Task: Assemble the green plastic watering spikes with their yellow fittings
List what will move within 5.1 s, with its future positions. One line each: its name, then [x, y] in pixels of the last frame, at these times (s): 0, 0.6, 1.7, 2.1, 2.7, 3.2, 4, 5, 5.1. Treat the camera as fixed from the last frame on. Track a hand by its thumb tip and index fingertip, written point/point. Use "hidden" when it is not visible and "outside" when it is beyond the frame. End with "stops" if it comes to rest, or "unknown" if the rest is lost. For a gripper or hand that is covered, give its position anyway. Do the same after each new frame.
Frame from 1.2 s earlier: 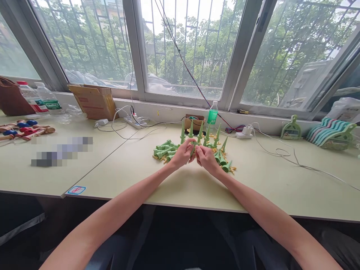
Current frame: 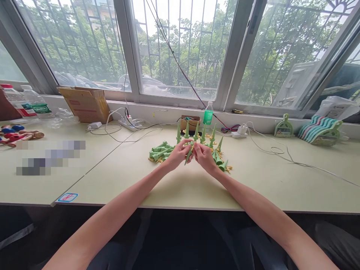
green plastic watering spike: [189, 154] [193, 166] [193, 165] [193, 167] [192, 156] [192, 156] [192, 154] [189, 155] [189, 155]
left hand: [194, 145]/[195, 142] [196, 159]/[196, 159] [196, 154]/[195, 156] [197, 161]/[199, 159] [191, 146]/[192, 145] stops
right hand: [196, 143]/[197, 155] [199, 148]/[199, 151] [197, 150]/[197, 151] [199, 145]/[196, 145] [197, 143]/[196, 146] [196, 144]/[195, 147] [196, 144]/[196, 147] [192, 147]/[192, 150] [193, 147]/[192, 150]

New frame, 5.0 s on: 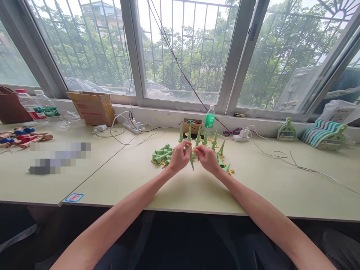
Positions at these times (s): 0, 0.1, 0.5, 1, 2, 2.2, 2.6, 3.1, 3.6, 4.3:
left hand: [192, 147]/[192, 146] [192, 148]/[192, 146] [191, 147]/[191, 146] [192, 147]/[193, 147] [194, 153]/[193, 146] stops

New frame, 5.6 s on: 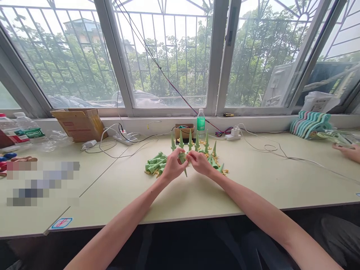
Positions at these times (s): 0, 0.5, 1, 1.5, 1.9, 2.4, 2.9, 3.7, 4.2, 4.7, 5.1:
green plastic watering spike: [183, 160] [184, 162] [185, 161] [181, 156] [186, 155] [187, 154] [189, 156] [216, 143] stops
left hand: [188, 160]/[186, 154] [190, 161]/[188, 155] [190, 161]/[188, 155] [185, 150]/[179, 148] [185, 150]/[181, 151] [189, 152]/[185, 154] [189, 153]/[188, 158] [195, 164]/[193, 171] [195, 167]/[193, 173] stops
right hand: [188, 156]/[190, 161] [189, 154]/[195, 162] [189, 154]/[195, 162] [188, 154]/[190, 156] [186, 156]/[188, 153] [188, 153]/[190, 154] [191, 150]/[194, 155] [219, 133]/[219, 137] stops

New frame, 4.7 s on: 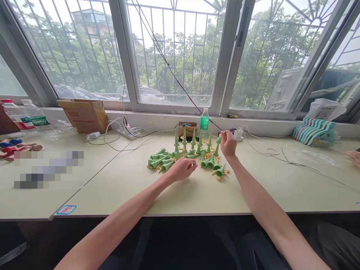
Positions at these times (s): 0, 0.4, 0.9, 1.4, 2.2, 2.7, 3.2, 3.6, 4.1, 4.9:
left hand: [197, 165]/[194, 172] [197, 166]/[193, 172] [197, 166]/[194, 172] [197, 167]/[194, 173] [197, 168]/[194, 174] [197, 168]/[194, 174] [189, 151]/[190, 155] [183, 151]/[178, 142] [183, 154]/[181, 147] [182, 155]/[183, 150]
right hand: [223, 132]/[222, 138] [222, 132]/[222, 138] [223, 132]/[222, 137] [221, 132]/[221, 139] [219, 134]/[220, 141] [218, 134]/[218, 138] [221, 133]/[221, 134] [219, 135]/[220, 137] [218, 138]/[220, 136] [218, 148]/[217, 145]

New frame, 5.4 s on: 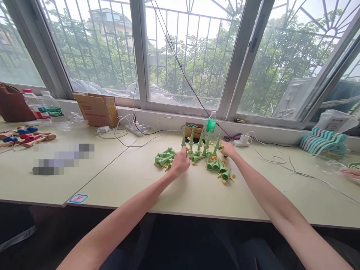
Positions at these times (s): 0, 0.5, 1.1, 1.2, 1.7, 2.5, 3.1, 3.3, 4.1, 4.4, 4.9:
green plastic watering spike: [186, 154] [187, 154] [187, 154] [187, 154] [187, 154] [189, 155] [190, 158] stops
small yellow fitting: hidden hidden [222, 153] [222, 153] [221, 153] [201, 151] [194, 158] stops
left hand: [188, 156]/[190, 152] [189, 157]/[191, 152] [189, 157]/[192, 152] [189, 157]/[192, 153] [190, 158]/[192, 153] [192, 160]/[192, 158] [192, 161]/[194, 158] [193, 161]/[195, 159] [194, 162]/[196, 159] [194, 162]/[196, 160] [194, 162]/[194, 162]
right hand: [220, 150]/[220, 143] [220, 151]/[219, 145] [222, 156]/[221, 152] [222, 156]/[221, 153] [220, 157]/[219, 154] [203, 151]/[205, 154] [195, 164]/[194, 166] [196, 164]/[195, 166] [198, 161]/[197, 164] stops

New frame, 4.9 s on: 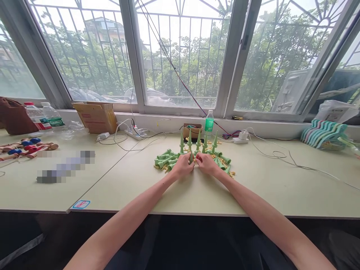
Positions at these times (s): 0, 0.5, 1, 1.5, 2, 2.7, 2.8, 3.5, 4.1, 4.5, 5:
left hand: [194, 162]/[194, 161] [193, 159]/[193, 161] [194, 155]/[192, 157] stops
right hand: [197, 159]/[197, 162] [198, 157]/[197, 161] [200, 151]/[199, 155] [200, 151]/[199, 156] [197, 154]/[196, 158] [196, 156]/[196, 159] [195, 156]/[196, 159] [195, 158]/[195, 161] [194, 158]/[195, 159] [195, 157]/[198, 164] [194, 159]/[196, 162]

